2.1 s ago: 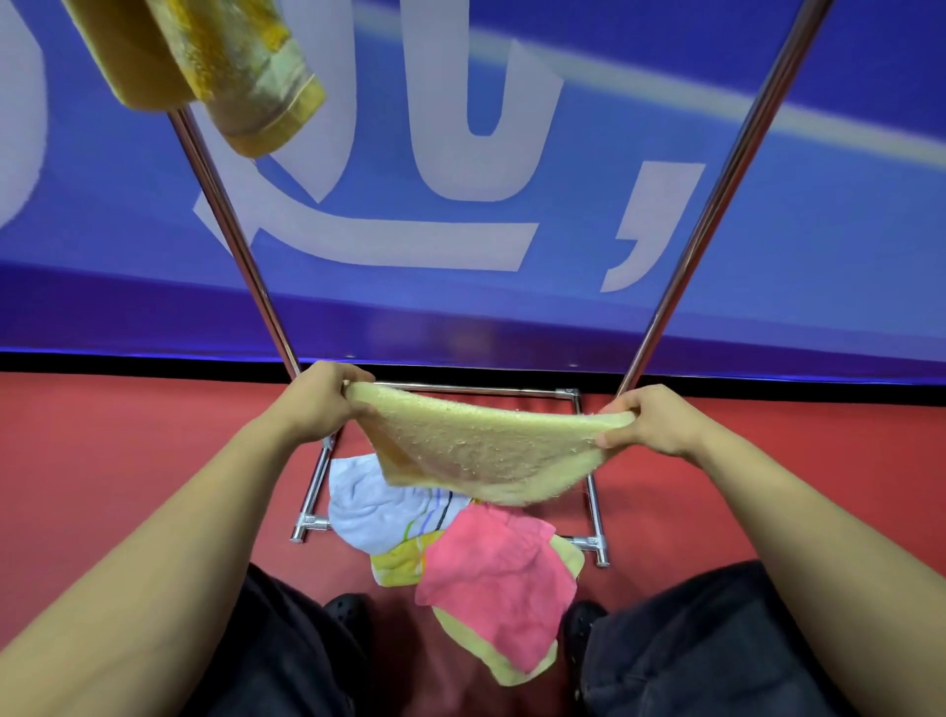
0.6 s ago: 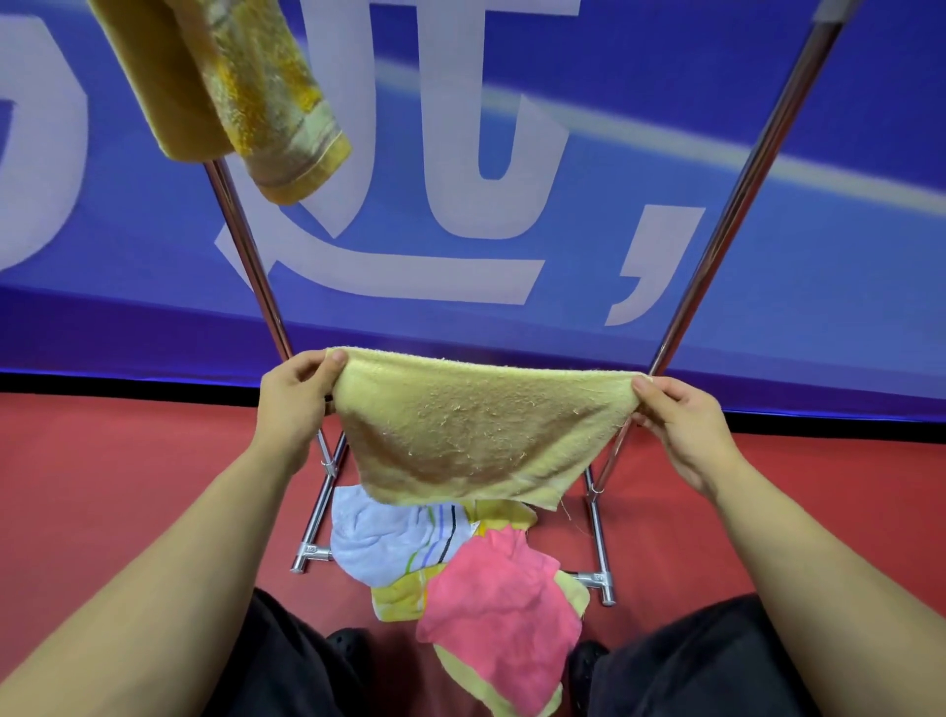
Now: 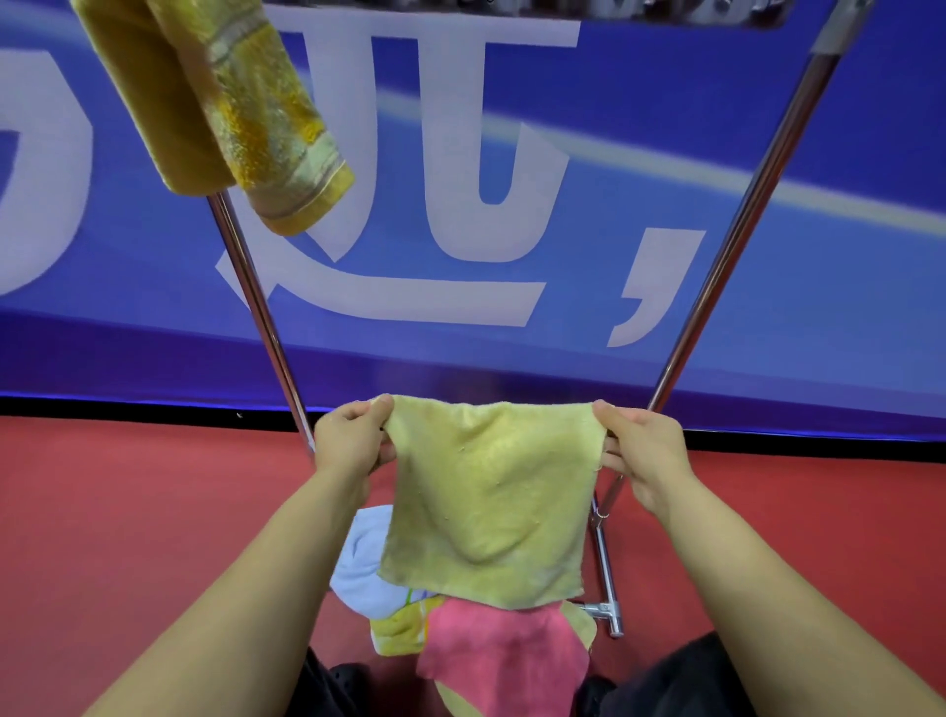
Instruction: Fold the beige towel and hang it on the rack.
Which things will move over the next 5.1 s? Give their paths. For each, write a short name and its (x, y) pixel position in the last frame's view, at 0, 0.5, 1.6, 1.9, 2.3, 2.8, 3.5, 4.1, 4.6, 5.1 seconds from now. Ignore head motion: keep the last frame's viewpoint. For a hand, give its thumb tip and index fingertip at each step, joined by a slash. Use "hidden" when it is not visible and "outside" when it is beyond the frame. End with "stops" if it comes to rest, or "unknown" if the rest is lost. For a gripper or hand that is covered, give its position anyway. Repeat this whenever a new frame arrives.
beige towel: (491, 495) (505, 492) (514, 468) (514, 472) (500, 480) (502, 470) (524, 493) (504, 496) (463, 516) (487, 524)
left hand: (390, 399)/(388, 413) (484, 408)/(490, 417) (458, 453)/(462, 424) (485, 471)/(480, 439) (477, 479)/(452, 471) (452, 446)/(446, 429) (466, 480)/(501, 452) (474, 489)/(484, 443) (470, 459)/(465, 429) (466, 452)/(478, 445)
right hand: (595, 406)/(589, 416) (523, 410)/(519, 412) (537, 399)/(530, 398) (539, 395)/(530, 394) (555, 394)/(545, 394) (576, 390)/(569, 394) (565, 396)/(558, 400) (538, 415)/(533, 418) (488, 459)/(486, 453) (482, 458)/(479, 452)

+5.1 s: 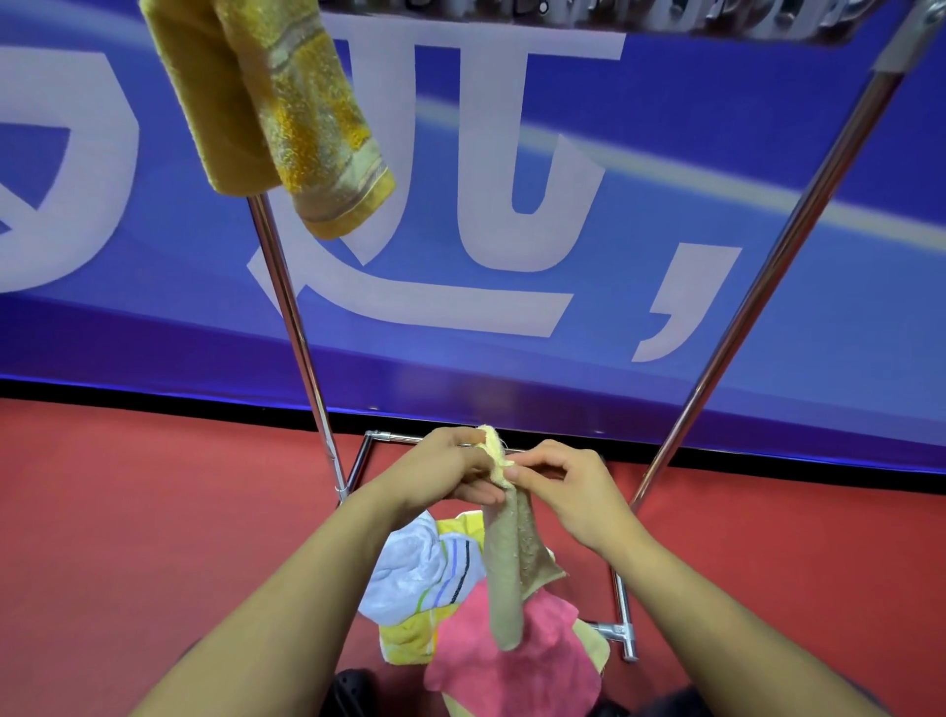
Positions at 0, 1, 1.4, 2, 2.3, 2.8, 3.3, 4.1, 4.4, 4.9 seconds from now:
beige towel: (511, 540) (525, 503) (506, 488) (514, 495) (509, 490) (515, 480) (488, 452) (489, 452) (494, 503) (512, 518)
left hand: (492, 465)/(505, 458) (509, 435)/(490, 433) (509, 421)/(489, 411) (531, 422)/(530, 412) (526, 415)/(527, 411) (529, 403)/(527, 402) (492, 343)/(492, 336) (471, 353)/(472, 351) (446, 384)/(444, 386) (493, 404)/(499, 402)
right hand: (508, 472)/(505, 465) (552, 424)/(545, 413) (553, 415)/(547, 404) (553, 405)/(543, 390) (539, 416)/(546, 382) (505, 476)/(504, 455) (485, 559)/(484, 535) (491, 492)/(492, 480) (487, 491)/(497, 398) (534, 459)/(514, 414)

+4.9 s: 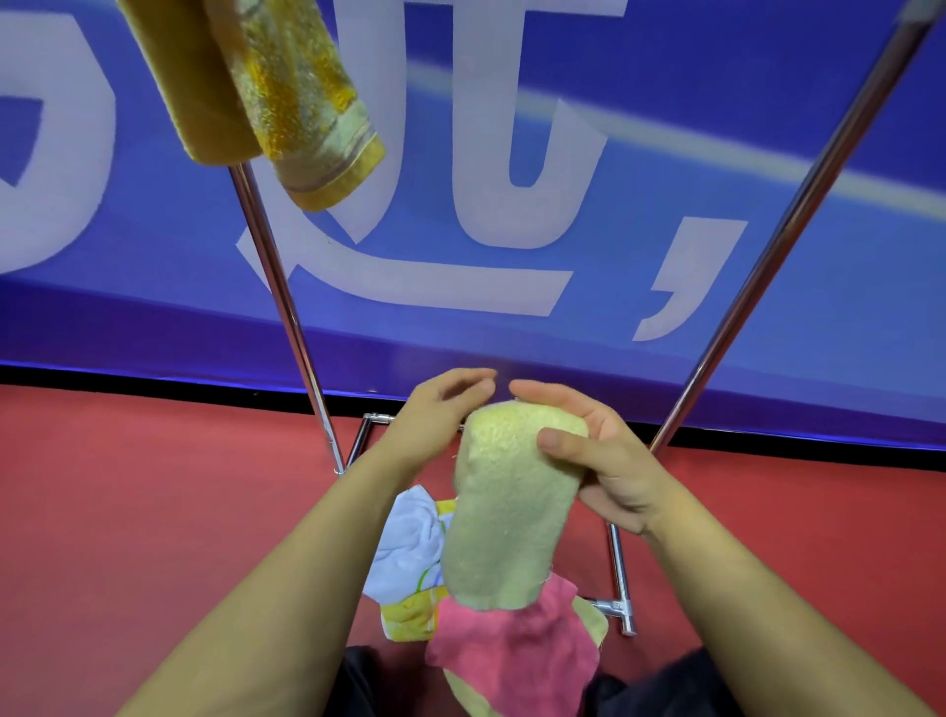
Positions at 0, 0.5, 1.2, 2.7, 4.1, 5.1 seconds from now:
beige towel: (510, 500) (546, 488) (532, 493) (545, 484) (483, 222) (382, 79)
left hand: (491, 384)/(496, 382) (508, 372)/(571, 420) (558, 446)/(552, 458) (564, 521)/(573, 452) (408, 159)/(448, 167) outside
right hand: (532, 439)/(511, 393) (569, 395)/(551, 358) (569, 380)/(554, 382) (556, 389)/(555, 388) (528, 152)/(509, 148) outside

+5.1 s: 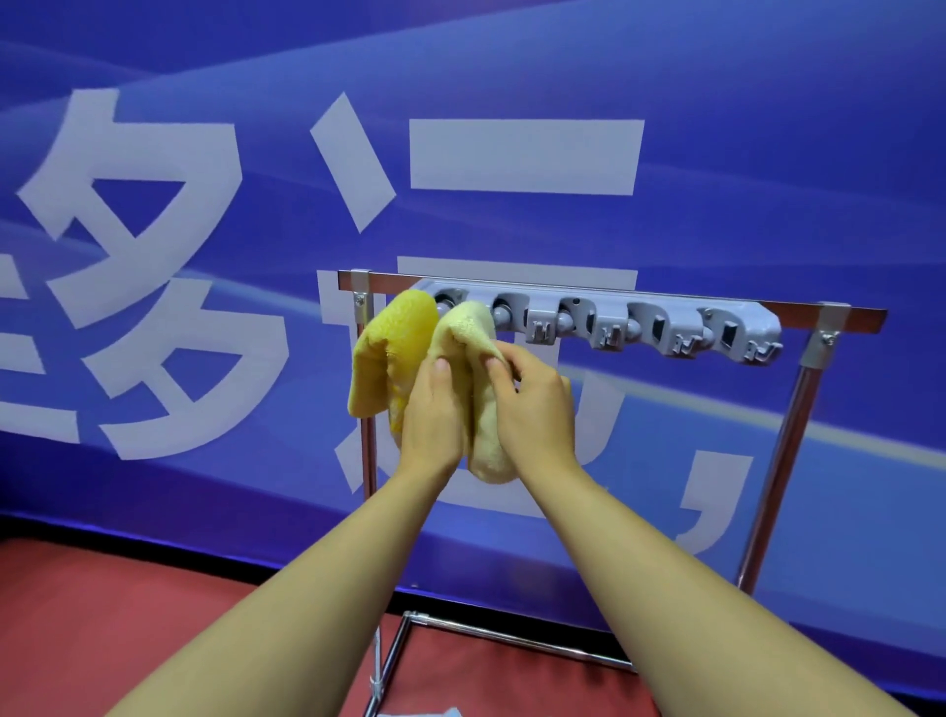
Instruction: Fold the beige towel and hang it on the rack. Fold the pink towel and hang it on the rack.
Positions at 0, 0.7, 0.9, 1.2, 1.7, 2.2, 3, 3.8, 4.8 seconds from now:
pink towel: outside outside outside outside outside outside outside (593, 712) (598, 663)
left hand: (441, 357)/(465, 357) (514, 617)/(507, 592) outside/(515, 695) outside outside outside (555, 555)/(576, 573) (541, 522)/(568, 536) (469, 527)/(468, 500)
right hand: (495, 356)/(486, 344) (556, 633)/(557, 603) outside outside outside outside/(593, 701) (596, 654)/(613, 603) (627, 561)/(607, 538) (643, 581)/(645, 538)

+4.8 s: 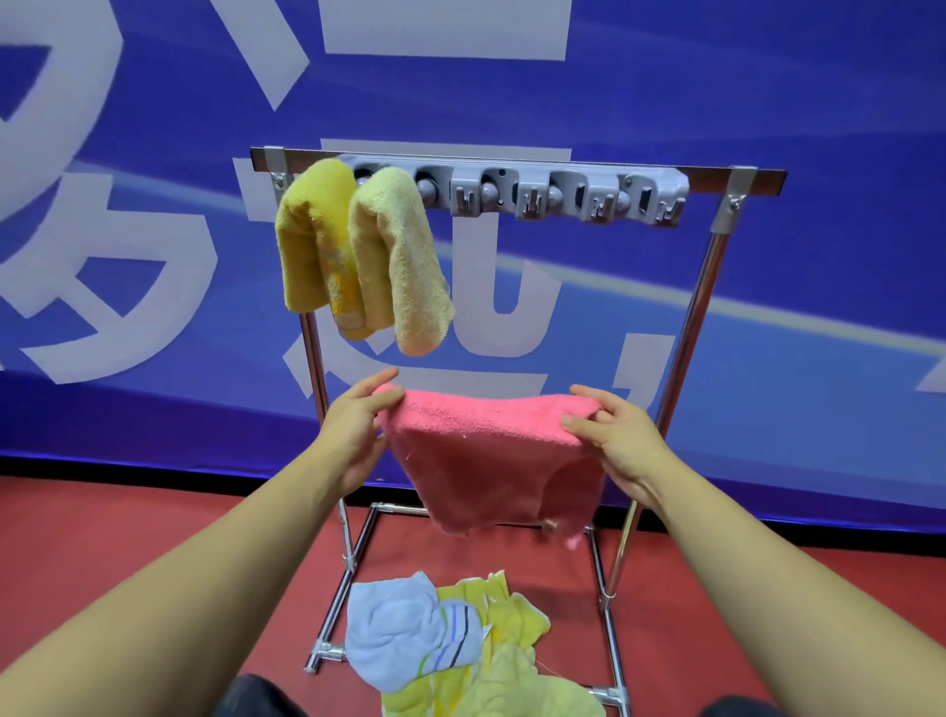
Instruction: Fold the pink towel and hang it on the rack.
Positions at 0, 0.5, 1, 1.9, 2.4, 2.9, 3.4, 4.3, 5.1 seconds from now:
pink towel: (495, 455) (497, 462) (493, 475) (491, 445) (495, 453) (489, 463) (496, 451) (486, 542) (507, 549)
left hand: (404, 392)/(404, 372) (390, 393)/(399, 384) (388, 394)/(394, 400) (376, 409)/(386, 379) (378, 388)/(375, 375) (378, 399)/(376, 402) (373, 384)/(371, 403) (385, 463)/(387, 471) (495, 470)/(500, 477)
right hand: (559, 425)/(565, 393) (596, 376)/(580, 374) (599, 402)/(594, 384) (602, 414)/(601, 388) (599, 436)/(596, 417) (604, 432)/(611, 449) (614, 414)/(628, 423) (595, 481)/(596, 476) (519, 476)/(514, 472)

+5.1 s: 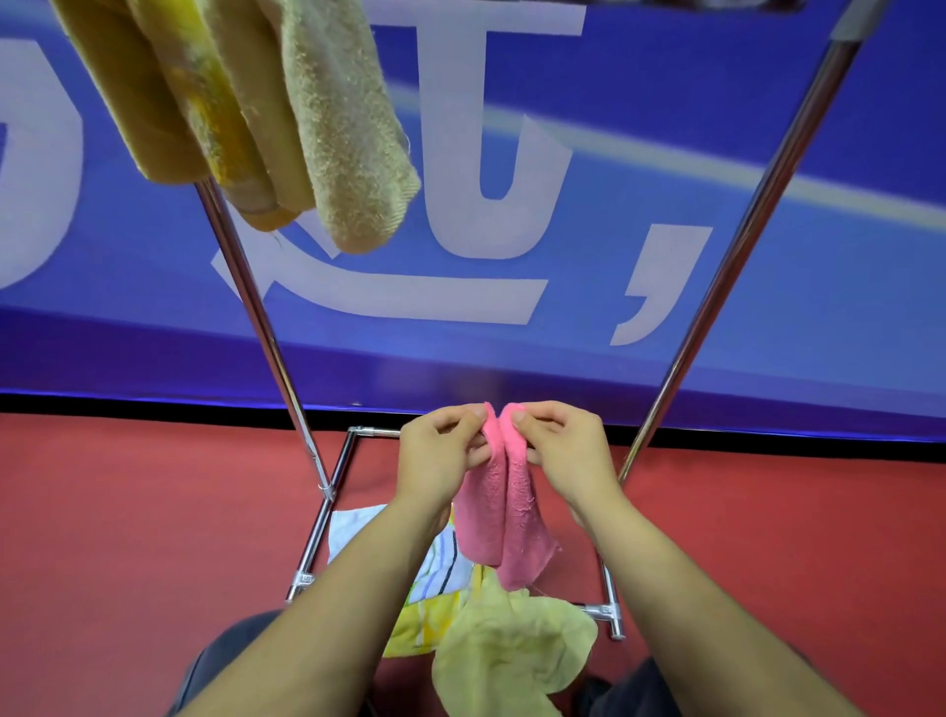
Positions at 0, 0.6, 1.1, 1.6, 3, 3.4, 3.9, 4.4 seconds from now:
pink towel: (501, 503) (483, 525) (519, 464) (512, 493) (531, 490) (535, 503) (505, 515) (475, 528)
left hand: (486, 410)/(493, 417) (457, 385)/(505, 411) (465, 434)/(468, 400) (495, 469)/(486, 464) (479, 452)/(487, 437) (490, 508)/(540, 464) (468, 469)/(480, 428) (473, 460)/(478, 421)
right hand: (517, 414)/(511, 410) (499, 419)/(499, 409) (542, 393)/(530, 395) (554, 392)/(542, 390) (593, 393)/(581, 391) (575, 406)/(563, 407) (528, 430)/(520, 431) (492, 462)/(487, 453)

